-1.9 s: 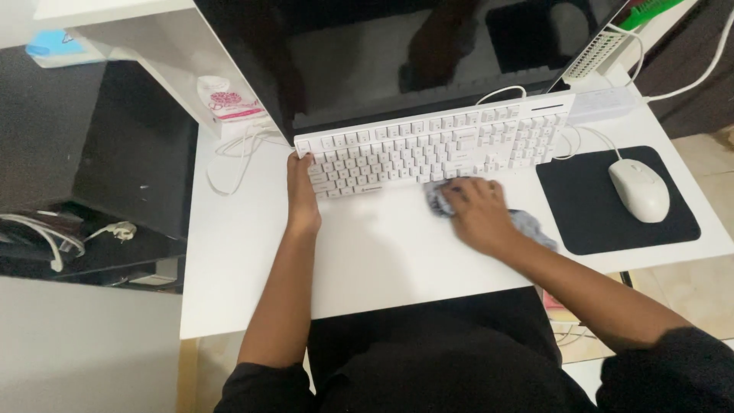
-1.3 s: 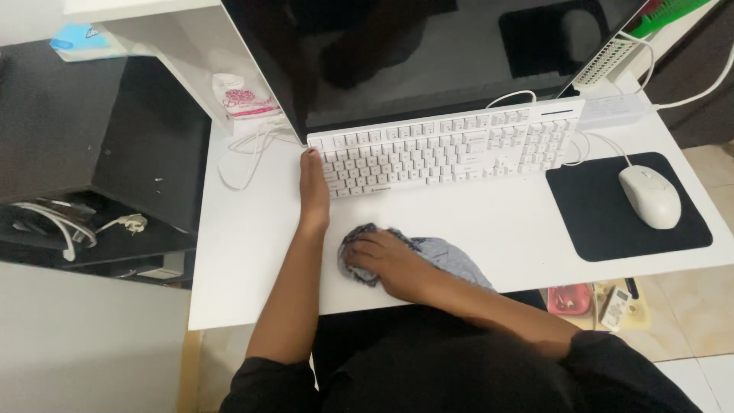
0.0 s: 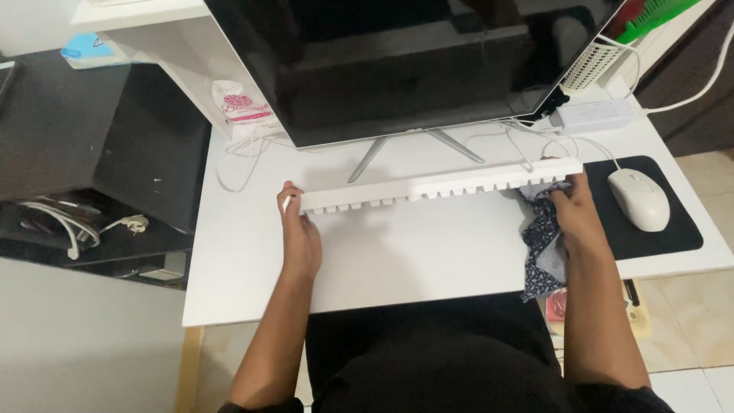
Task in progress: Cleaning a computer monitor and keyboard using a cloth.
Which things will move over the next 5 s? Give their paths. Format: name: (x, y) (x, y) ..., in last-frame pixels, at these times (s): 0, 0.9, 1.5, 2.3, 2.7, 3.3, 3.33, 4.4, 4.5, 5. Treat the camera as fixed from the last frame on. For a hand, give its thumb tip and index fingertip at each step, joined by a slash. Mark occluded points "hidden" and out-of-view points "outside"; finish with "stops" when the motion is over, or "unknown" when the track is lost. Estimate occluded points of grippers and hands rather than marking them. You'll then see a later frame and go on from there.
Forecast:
white keyboard: (436, 187) (428, 206) (436, 211) (435, 209) (424, 210) (431, 211) (431, 211) (427, 215) (432, 216) (434, 214)
grey and navy patterned cloth: (544, 235) (443, 197) (373, 228) (494, 176) (340, 214) (447, 189) (454, 187) (336, 226) (343, 227) (502, 189)
left hand: (292, 199)/(304, 195) (280, 233)/(293, 208) (275, 242)/(292, 216) (311, 233)/(297, 216) (285, 245)/(284, 223) (315, 239)/(285, 228) (315, 239)/(284, 228) (273, 254)/(293, 229) (273, 254)/(291, 229) (282, 243)/(286, 222)
right hand: (554, 200)/(555, 162) (398, 206)/(395, 176) (355, 256)/(334, 234) (443, 197)/(464, 168) (300, 261)/(288, 226) (411, 186)/(416, 175) (427, 183)/(433, 173) (309, 269)/(292, 252) (323, 273)/(306, 257) (471, 228)/(490, 192)

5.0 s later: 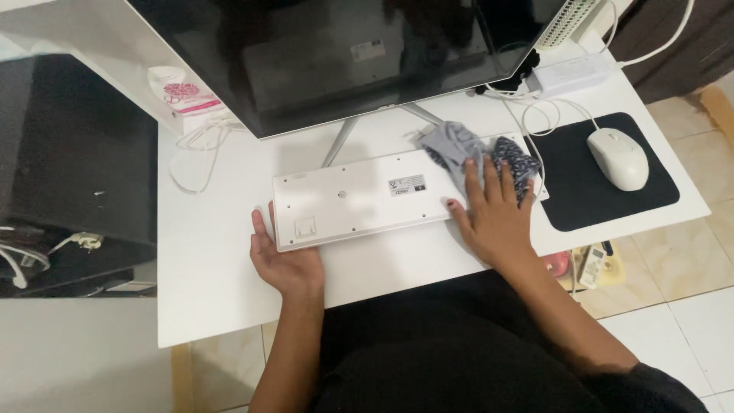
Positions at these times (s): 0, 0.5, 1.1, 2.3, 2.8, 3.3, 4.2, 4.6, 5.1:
white keyboard: (411, 192) (409, 191) (410, 190) (413, 184) (408, 184) (410, 183) (420, 172) (412, 161) (408, 184)
grey and navy patterned cloth: (479, 161) (423, 191) (446, 187) (311, 211) (407, 185) (407, 197) (458, 172) (470, 157) (474, 150)
left hand: (250, 238)/(253, 215) (262, 233)/(255, 213) (273, 228)/(257, 211) (250, 249)/(270, 221) (275, 220)/(268, 202) (277, 209)/(270, 191) (284, 209)/(283, 183) (290, 196)/(283, 171) (252, 190)/(271, 185)
right hand: (451, 204)/(467, 164) (418, 238)/(412, 199) (434, 220)/(438, 190) (298, 250)/(270, 239) (420, 231)/(391, 179) (413, 217)/(393, 205) (486, 188)/(455, 163) (496, 165)/(461, 137) (489, 148)/(457, 120)

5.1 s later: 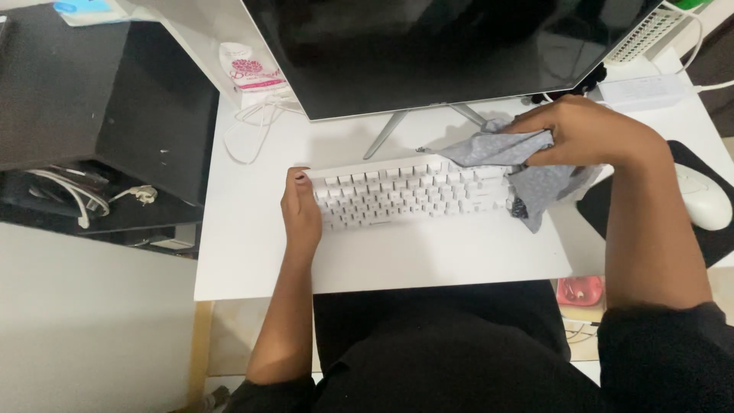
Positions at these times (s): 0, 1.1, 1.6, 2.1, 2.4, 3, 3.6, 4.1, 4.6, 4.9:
grey and navy patterned cloth: (522, 164) (583, 139) (463, 179) (449, 202) (433, 196) (405, 201) (409, 201) (403, 201) (401, 198) (402, 213)
left hand: (299, 175)/(315, 173) (334, 185)/(315, 167) (354, 211)/(325, 179) (358, 211)/(336, 180) (370, 225)/(357, 198) (373, 235)/(336, 198) (354, 224)/(328, 195) (358, 225)/(335, 194) (325, 226)/(304, 194) (324, 229)/(310, 192)
right hand: (538, 164)/(508, 132) (624, 116)/(639, 89) (464, 167)/(454, 156) (424, 216)/(408, 203) (397, 203)/(384, 191) (371, 227)/(355, 216) (395, 182)/(399, 182) (376, 186)/(368, 174) (371, 203)/(338, 183) (355, 231)/(337, 224)

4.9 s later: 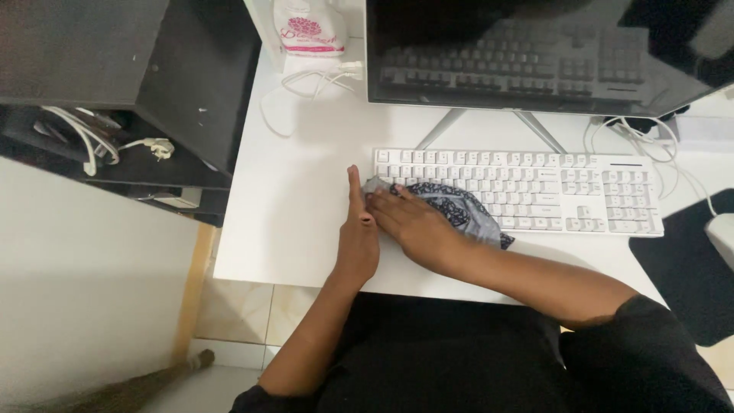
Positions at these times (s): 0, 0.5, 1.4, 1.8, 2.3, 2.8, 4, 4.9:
grey and navy patterned cloth: (442, 210) (497, 246) (535, 238) (535, 238) (533, 241) (534, 242) (444, 211) (442, 214)
left hand: (366, 213)/(350, 170) (435, 237)/(423, 198) (482, 262)/(487, 219) (482, 264)/(488, 219) (482, 264)/(488, 219) (481, 263)/(487, 220) (406, 218)/(388, 181) (406, 218)/(385, 184)
right hand: (388, 220)/(370, 208) (448, 241)/(432, 225) (500, 227)/(492, 193) (500, 225)/(491, 201) (503, 233)/(490, 205) (497, 228)/(490, 204) (404, 186)/(383, 168) (401, 184)/(381, 172)

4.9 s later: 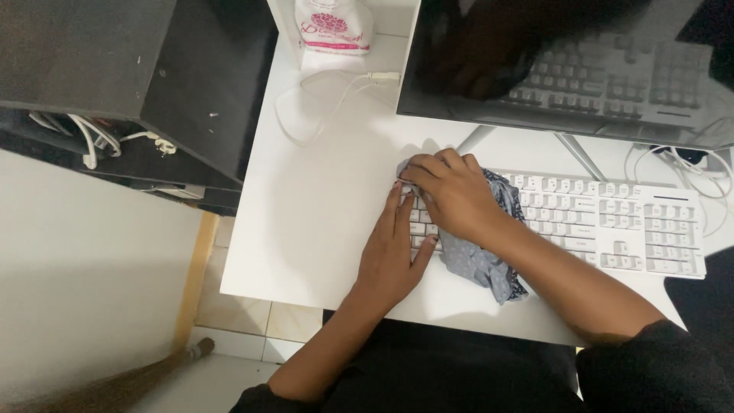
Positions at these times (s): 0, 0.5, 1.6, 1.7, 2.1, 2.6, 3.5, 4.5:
grey and navy patterned cloth: (473, 229) (470, 225) (473, 232) (476, 231) (475, 229) (478, 227) (482, 228) (488, 233)
right hand: (427, 191)/(405, 177) (430, 186)/(417, 169) (439, 192)/(413, 183) (443, 191)/(419, 179) (443, 184)/(411, 171) (448, 183)/(420, 172) (455, 183)/(433, 172) (460, 185)/(443, 183)

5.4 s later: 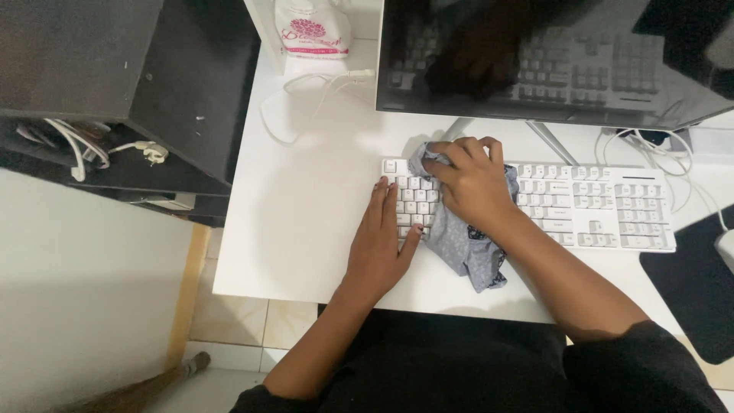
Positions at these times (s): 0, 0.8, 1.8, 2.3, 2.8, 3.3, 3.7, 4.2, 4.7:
grey and navy patterned cloth: (464, 218) (503, 216) (483, 224) (479, 227) (479, 226) (479, 227) (478, 231) (477, 228) (477, 225)
left hand: (418, 225)/(393, 184) (416, 226)/(393, 184) (472, 225)/(463, 216) (414, 169)/(417, 157) (421, 171)/(427, 154) (420, 169)/(424, 156) (419, 168)/(425, 159) (419, 168)/(425, 158) (422, 164)/(428, 153)
right hand: (446, 173)/(426, 170) (568, 140)/(547, 154) (458, 164)/(445, 165) (460, 172)/(449, 175) (458, 168)/(448, 173) (464, 170)/(453, 175) (466, 173)/(457, 181) (470, 173)/(459, 173) (474, 169)/(462, 172)

